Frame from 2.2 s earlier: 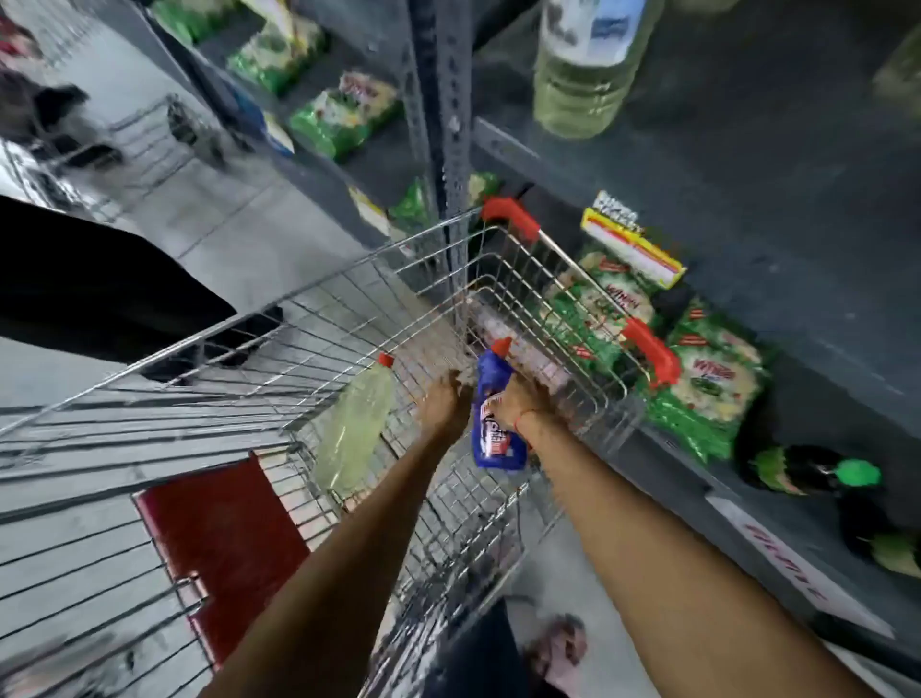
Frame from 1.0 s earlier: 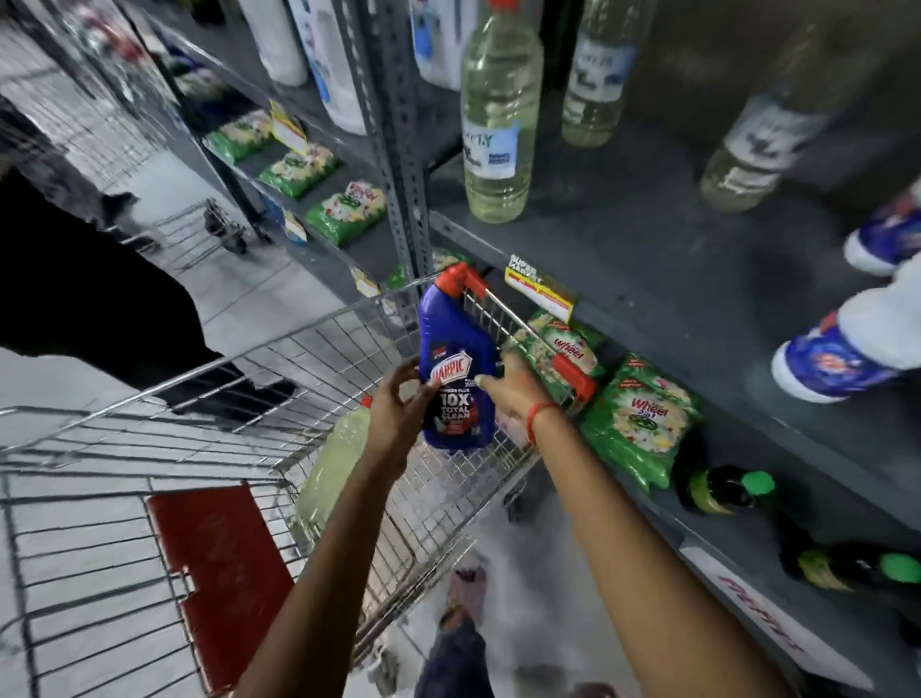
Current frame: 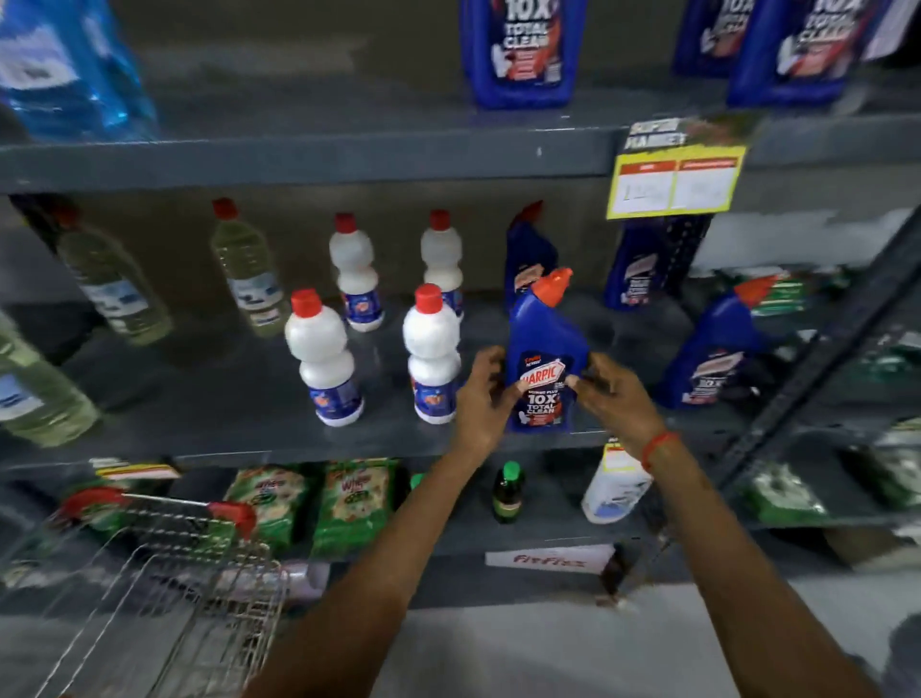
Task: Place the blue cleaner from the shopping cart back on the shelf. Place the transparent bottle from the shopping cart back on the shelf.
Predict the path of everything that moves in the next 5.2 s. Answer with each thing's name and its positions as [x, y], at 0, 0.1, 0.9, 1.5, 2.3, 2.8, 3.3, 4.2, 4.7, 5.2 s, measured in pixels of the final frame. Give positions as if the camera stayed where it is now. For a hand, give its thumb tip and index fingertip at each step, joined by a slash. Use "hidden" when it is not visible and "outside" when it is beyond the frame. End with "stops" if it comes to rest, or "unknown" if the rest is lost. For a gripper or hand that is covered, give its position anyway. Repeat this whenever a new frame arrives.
blue Harpic cleaner bottle: [544, 360] [558, 357] [578, 351] stops
transparent bottle with red cap: [0, 0] [0, 0] [0, 0] [0, 0] outside outside [36, 431] [175, 340] [182, 346] [192, 352]
left hand: [521, 387]/[505, 362] [536, 383]/[522, 355] [480, 386]/[459, 354] outside outside outside [61, 545]/[49, 499] [235, 393]/[182, 396] [204, 424]/[192, 396] [207, 431]/[197, 401]
right hand: [569, 384]/[569, 359] [584, 379]/[585, 352] [535, 391]/[540, 363] [35, 634]/[39, 630] outside outside [42, 467]/[78, 447] [193, 378]/[192, 325] [223, 412]/[228, 368] [197, 432]/[219, 385]

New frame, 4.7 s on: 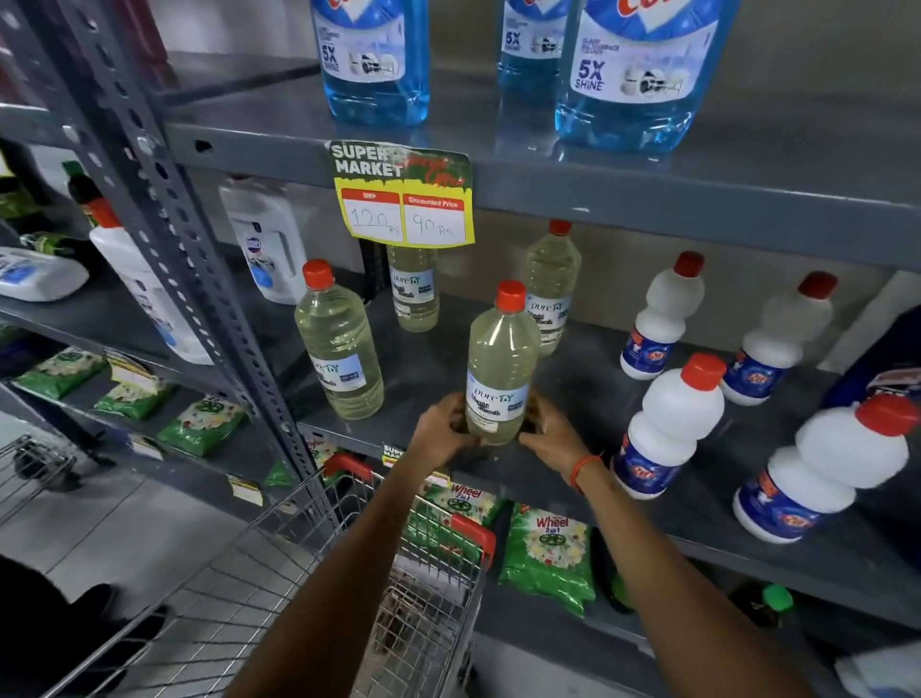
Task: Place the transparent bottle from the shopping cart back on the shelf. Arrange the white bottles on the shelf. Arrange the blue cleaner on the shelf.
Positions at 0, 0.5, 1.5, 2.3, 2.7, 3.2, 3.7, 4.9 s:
transparent bottle with red cap: [501, 366] [517, 378] [513, 387] stops
white bottle with red cap: [820, 469] [820, 469] [820, 469] [820, 469] [820, 469] [820, 469] [798, 460] [816, 470]
left hand: [492, 449]/[471, 408] [499, 460]/[483, 419] [423, 434]/[408, 394] [333, 417]/[278, 398] [343, 419]/[281, 398] [531, 443]/[513, 411] [684, 495]/[606, 440] outside
right hand: [515, 443]/[518, 393] [497, 462]/[514, 411] [476, 434]/[522, 395] [356, 408]/[375, 374] [356, 404]/[386, 368] [599, 428]/[601, 392] [750, 526]/[817, 500] outside

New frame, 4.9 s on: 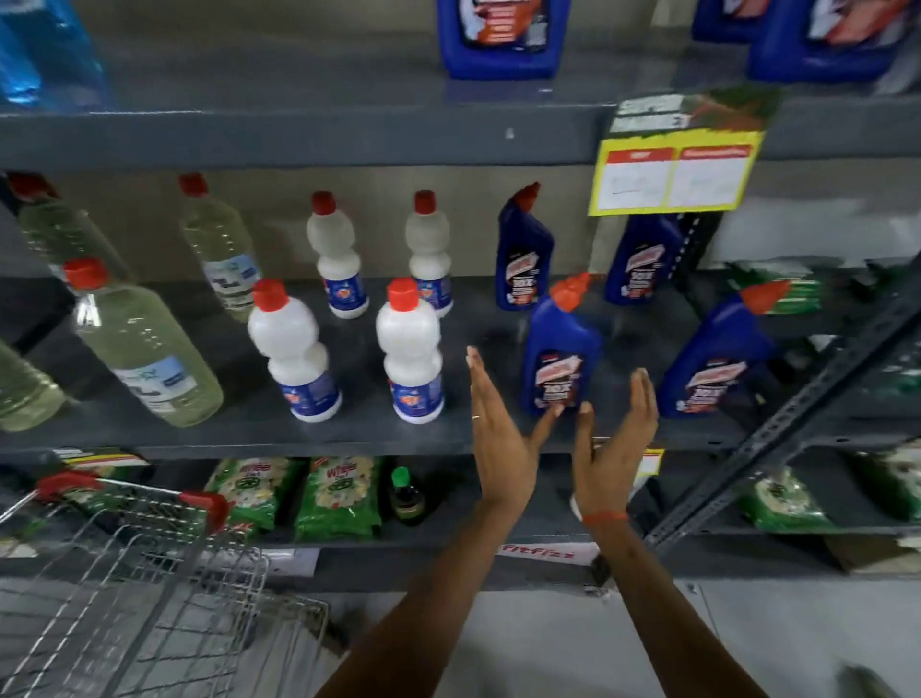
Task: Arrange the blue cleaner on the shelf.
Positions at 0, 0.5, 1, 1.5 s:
left hand: [565, 401]/[475, 356] [606, 385]/[515, 361] [601, 386]/[515, 361] [606, 388]/[503, 367]
right hand: [593, 403]/[641, 377] [653, 392]/[749, 379] stops

